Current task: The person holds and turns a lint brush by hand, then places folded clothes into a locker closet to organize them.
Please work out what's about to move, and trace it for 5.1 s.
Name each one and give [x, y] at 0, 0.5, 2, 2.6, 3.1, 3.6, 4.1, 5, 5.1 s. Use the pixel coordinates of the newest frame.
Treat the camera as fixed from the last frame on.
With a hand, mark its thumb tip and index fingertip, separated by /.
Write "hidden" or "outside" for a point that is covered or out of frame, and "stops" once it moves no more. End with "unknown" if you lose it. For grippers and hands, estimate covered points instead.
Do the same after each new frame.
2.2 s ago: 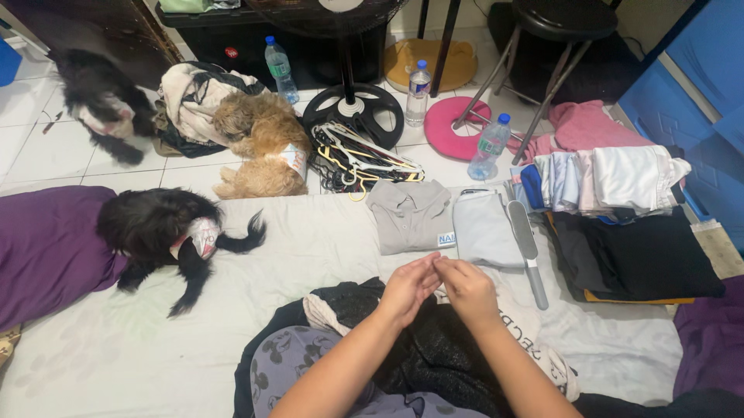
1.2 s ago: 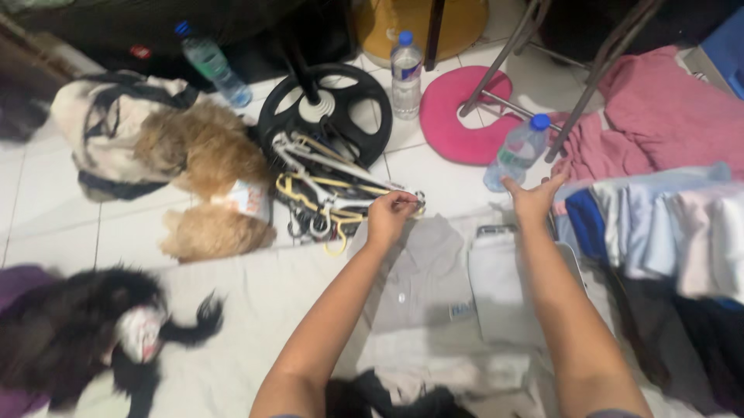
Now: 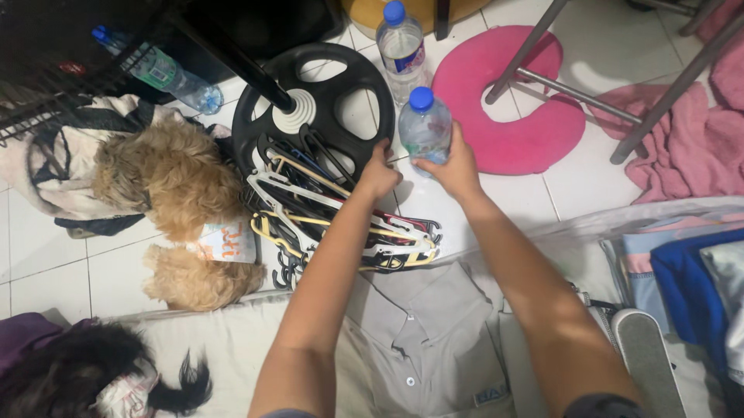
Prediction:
water bottle with green label: [425, 128] [438, 137] stops
left hand: [397, 181]/[384, 144] [411, 218]/[366, 150] unknown
right hand: [414, 162]/[439, 121] [516, 290]/[530, 240] unknown

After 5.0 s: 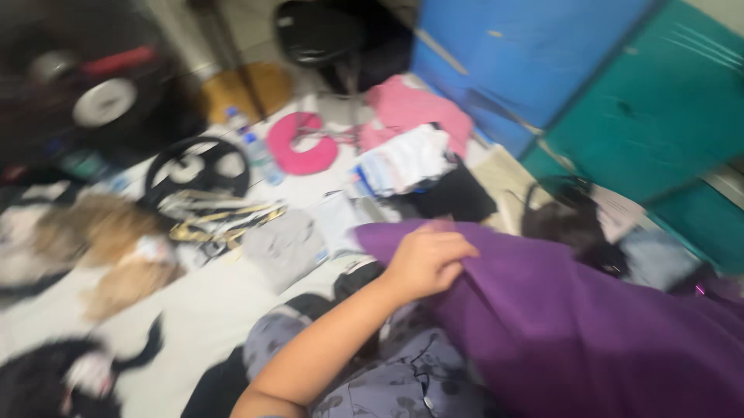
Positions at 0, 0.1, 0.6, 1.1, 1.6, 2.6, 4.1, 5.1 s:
purple pillow: [570, 325] [523, 328] outside [249, 365] hidden hidden hidden hidden
dark brown handbag: [566, 223] [566, 223] [566, 223] [566, 223] [566, 223] [546, 213] [538, 192] [551, 190]
teal closet door: [657, 104] [657, 104] [657, 104] [657, 104] [657, 104] [657, 104] [657, 104] outside
left hand: [462, 275]/[474, 232] [390, 268]/[401, 251] outside [440, 331]/[445, 279] [561, 238]/[563, 186] [638, 99]/[644, 56] [497, 69]/[481, 61] [492, 81]/[484, 74]
right hand: [597, 291]/[617, 240] [581, 303]/[592, 238] [263, 386]/[206, 379] [506, 315]/[503, 289] [591, 274]/[606, 259] [613, 149]/[625, 150] [535, 201]/[557, 194] [512, 52]/[542, 23]

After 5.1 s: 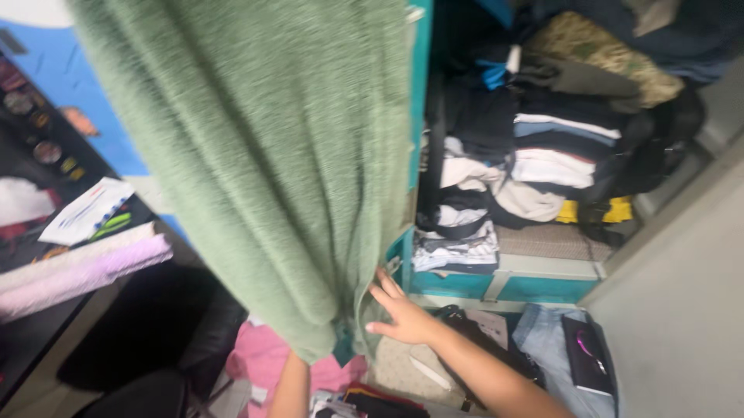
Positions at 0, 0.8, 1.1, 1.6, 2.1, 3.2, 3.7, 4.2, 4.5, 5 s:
teal closet door: [398, 238] [432, 173] stops
folded blue towel: [663, 35] [663, 35] outside [621, 26] outside [692, 327] [680, 297] [639, 326] [658, 320] [658, 320]
white shirt with faded print: [653, 14] [653, 14] outside outside outside [632, 296] [611, 290] [588, 326] stops
left hand: [367, 324]/[351, 308] [592, 242]/[573, 204] [667, 50]/[693, 4] [599, 133]/[609, 66] [642, 135]/[662, 62] [561, 345]/[559, 289] [546, 338]/[575, 301] [520, 355]/[527, 317] [544, 340]/[540, 317] [552, 332]/[547, 323]
right hand: [371, 327]/[370, 280] [728, 98]/outside [653, 28]/outside [624, 59]/outside outside [662, 355]/[645, 314] [655, 353]/[640, 331] [616, 395]/[606, 359] [592, 336]/[630, 333] [590, 334]/[601, 339]

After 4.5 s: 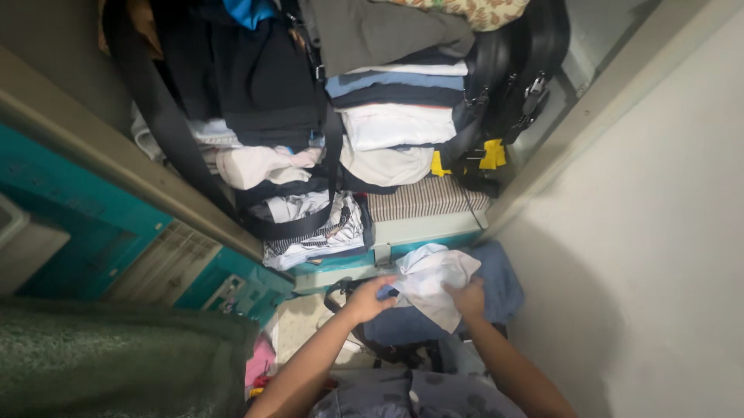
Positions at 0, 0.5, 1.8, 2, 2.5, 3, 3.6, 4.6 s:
white shirt with faded print: [432, 282] [434, 282] [336, 295] [316, 275] [280, 284] [294, 299] [328, 291] [406, 298]
folded yellow floral cloth: [471, 9] [471, 9] [471, 9] outside outside [519, 269] [469, 291] hidden
left hand: [395, 304]/[393, 280] [403, 292]/[402, 281] [310, 282]/[340, 268] [290, 281]/[309, 269] [263, 292]/[283, 278] [280, 293]/[304, 272] [310, 284]/[335, 270] [363, 281]/[365, 254]
right hand: [440, 284]/[470, 274] [439, 282]/[449, 282] [403, 74]/outside [398, 19]/outside outside [568, 200]/[513, 173] [457, 339]/[455, 296] [449, 280]/[448, 250]

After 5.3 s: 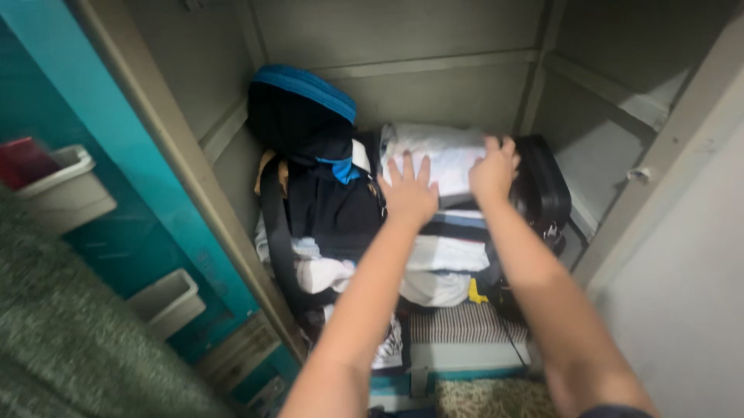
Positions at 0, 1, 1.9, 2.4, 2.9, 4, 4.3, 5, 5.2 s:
white shirt with faded print: [439, 160] [417, 144] hidden hidden hidden hidden hidden [390, 153] [390, 153]
left hand: [435, 186]/[425, 156] [420, 201]/[411, 163] outside outside outside outside outside outside [456, 365]/[445, 330]
right hand: [478, 162]/[490, 139] [424, 197]/[428, 163] outside outside outside outside outside outside outside

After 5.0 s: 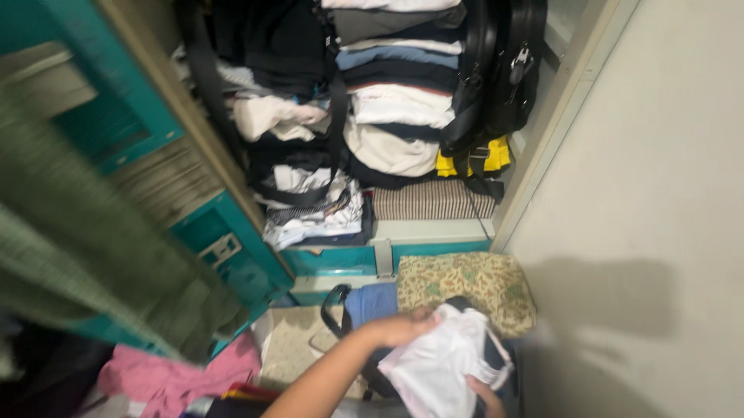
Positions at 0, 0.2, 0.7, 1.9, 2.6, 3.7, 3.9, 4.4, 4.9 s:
stack of folded white clothes: [448, 362] [468, 344] [469, 325] [512, 364] [493, 326] [490, 317] [487, 324] [482, 332] [492, 337]
folded brown striped cloth: [432, 201] [432, 201] [432, 201] [432, 201] [413, 219] [409, 209] [404, 211] [399, 214] [409, 219]
left hand: [444, 323]/[428, 306] [419, 254]/[414, 225] [417, 214]/[410, 179] [436, 143]/[423, 83] [401, 240]/[396, 207] [414, 222]/[397, 189] [413, 222]/[398, 191] [443, 212]/[444, 199] [446, 242]/[444, 246]
right hand: [465, 375]/[449, 352] [481, 355]/[468, 339] [487, 332]/[478, 324] [541, 388]/[524, 371] [519, 339]/[507, 333] [511, 331]/[499, 327] [508, 338]/[498, 336] [488, 364]/[494, 344] [512, 352]/[500, 350]

